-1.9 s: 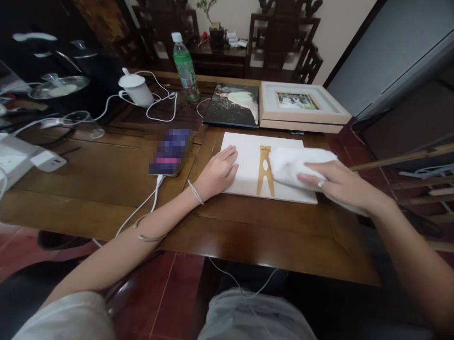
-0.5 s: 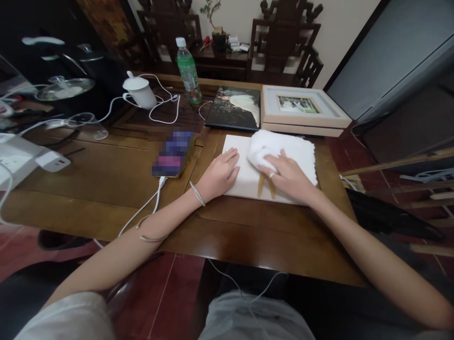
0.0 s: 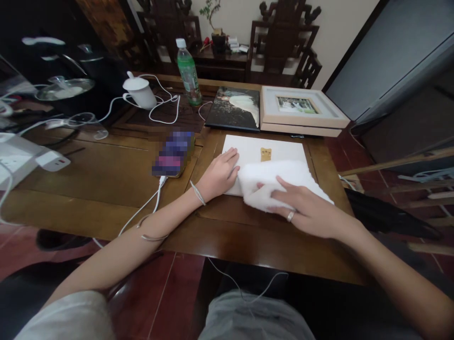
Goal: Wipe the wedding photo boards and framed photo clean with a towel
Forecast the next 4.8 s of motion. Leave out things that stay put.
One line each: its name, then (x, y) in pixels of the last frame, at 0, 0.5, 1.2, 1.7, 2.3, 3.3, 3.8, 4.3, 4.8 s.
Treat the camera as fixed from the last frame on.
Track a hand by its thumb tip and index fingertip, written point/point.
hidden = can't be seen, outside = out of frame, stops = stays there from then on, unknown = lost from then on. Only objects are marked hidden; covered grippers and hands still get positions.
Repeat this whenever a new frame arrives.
white towel: (278, 184) (277, 150) (278, 155) (256, 171) (263, 145) (316, 191) (305, 149) (315, 190) (303, 146)
left hand: (238, 167)/(242, 157) (240, 163)/(243, 156) (238, 161)/(242, 153) (228, 147)/(238, 138) (237, 161)/(242, 154) (239, 168)/(244, 158) stops
right hand: (274, 207)/(267, 211) (255, 163)/(250, 165) (265, 166)/(267, 174) (250, 192)/(251, 200) (247, 138)/(247, 147) (307, 195)/(319, 209) (289, 148)/(300, 159) (302, 196)/(314, 209) (288, 139)/(297, 150)

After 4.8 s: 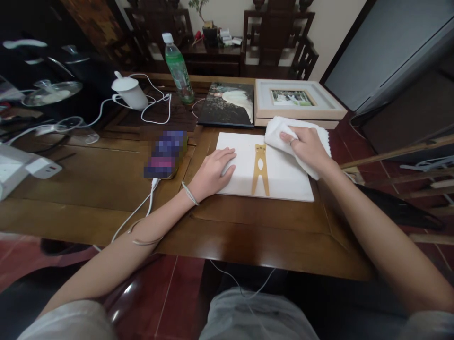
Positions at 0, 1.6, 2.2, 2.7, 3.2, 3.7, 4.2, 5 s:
white towel: (298, 141) hidden (294, 147) (279, 186) (278, 147) (266, 194) (262, 141) (309, 183)
left hand: (233, 167)/(239, 157) (233, 167)/(239, 157) (233, 167)/(239, 157) (231, 166)/(239, 157) (231, 161)/(237, 151) (230, 154)/(238, 149) (233, 167)/(241, 157) (233, 166)/(240, 157)

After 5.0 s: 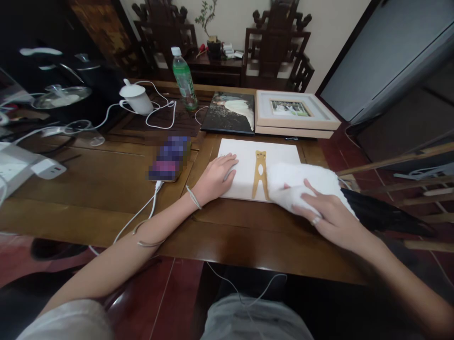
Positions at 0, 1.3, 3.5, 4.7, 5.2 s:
white towel: (306, 188) (303, 160) (373, 170) (313, 187) (313, 187)
white wedding photo board: (259, 171) (263, 172) (265, 209) (250, 83) (266, 76)
dark wedding photo board: (231, 112) (231, 112) (231, 112) (231, 112) (207, 112)
left hand: (234, 171)/(241, 163) (231, 169)/(230, 155) (219, 237)/(221, 215) (232, 138)/(234, 136) (223, 112)/(222, 115)
right hand: (297, 206)/(305, 216) (292, 177)/(278, 171) (385, 166)/(386, 167) (295, 118)/(270, 98) (313, 125)/(287, 91)

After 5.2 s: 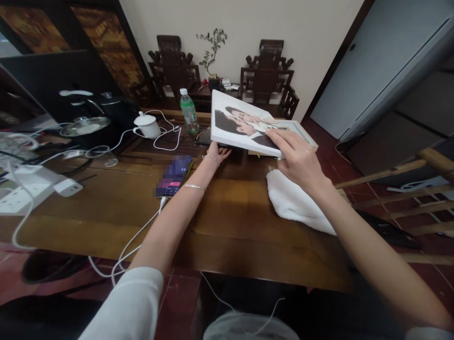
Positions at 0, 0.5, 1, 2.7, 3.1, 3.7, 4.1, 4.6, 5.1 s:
white towel: (297, 201) (297, 201) (297, 201) (297, 201) (297, 201) (293, 195) (298, 199) (296, 198) (313, 200)
white wedding photo board: (245, 125) (258, 126) (254, 114) (225, 137) stops
dark wedding photo board: (206, 138) (209, 132) (203, 199) hidden hidden (226, 218) (226, 220) (227, 222) (228, 210)
left hand: (219, 138)/(219, 139) (209, 138)/(209, 132) (189, 232)/(184, 212) unknown
right hand: (286, 152)/(263, 130) (299, 154)/(279, 132) (300, 146)/(279, 122) (232, 155)/(229, 145) (232, 155)/(229, 144) (300, 200)/(291, 188) (283, 219)/(279, 212) (290, 215)/(285, 213) (316, 212)/(328, 228)

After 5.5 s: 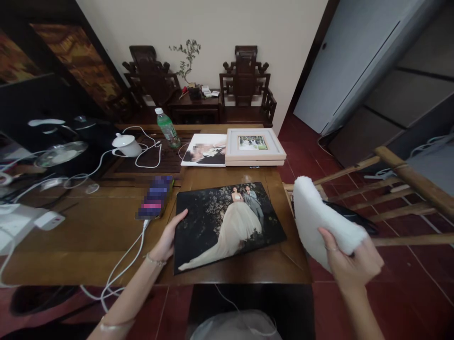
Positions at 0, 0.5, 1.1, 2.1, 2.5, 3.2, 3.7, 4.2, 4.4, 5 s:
white towel: (323, 227) (292, 207) (277, 209) (280, 210) (280, 208) (267, 198) (262, 190) (266, 209) (264, 204) (264, 196)
dark wedding photo board: (227, 223) (232, 213) (229, 210) (223, 211) (225, 215) stops
left hand: (190, 213)/(195, 212) (196, 208)/(194, 199) (196, 208)/(190, 197) (199, 211)/(189, 198) (198, 209)/(192, 198) (204, 208)/(203, 196) (205, 207)/(204, 198) (205, 210)/(206, 200) (207, 211)/(206, 197) (209, 212)/(207, 197)
right hand: (317, 225)/(332, 242) (308, 241)/(305, 252) (282, 237)/(269, 240) (283, 238)/(272, 241) (284, 239)/(272, 241) (269, 227)/(250, 221) (266, 214)/(249, 208) (273, 242)/(252, 240) (270, 233)/(251, 230) (268, 221)/(250, 216)

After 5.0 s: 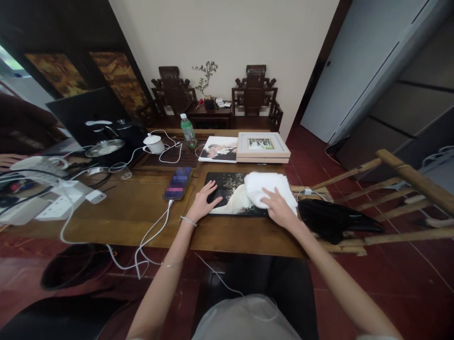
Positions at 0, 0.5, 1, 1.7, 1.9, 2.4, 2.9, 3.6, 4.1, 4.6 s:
white towel: (270, 192) (266, 187) (270, 200) (264, 176) (266, 200) (260, 177) (257, 213) (253, 194) (251, 182) (251, 206)
right hand: (274, 207)/(258, 203) (269, 200)/(254, 196) (274, 219)/(257, 216) (264, 188)/(251, 183) (269, 218)/(252, 215) (260, 189)/(246, 183) (262, 234)/(243, 233) (253, 211)/(237, 207) (251, 196)/(237, 191) (246, 226)/(236, 224)

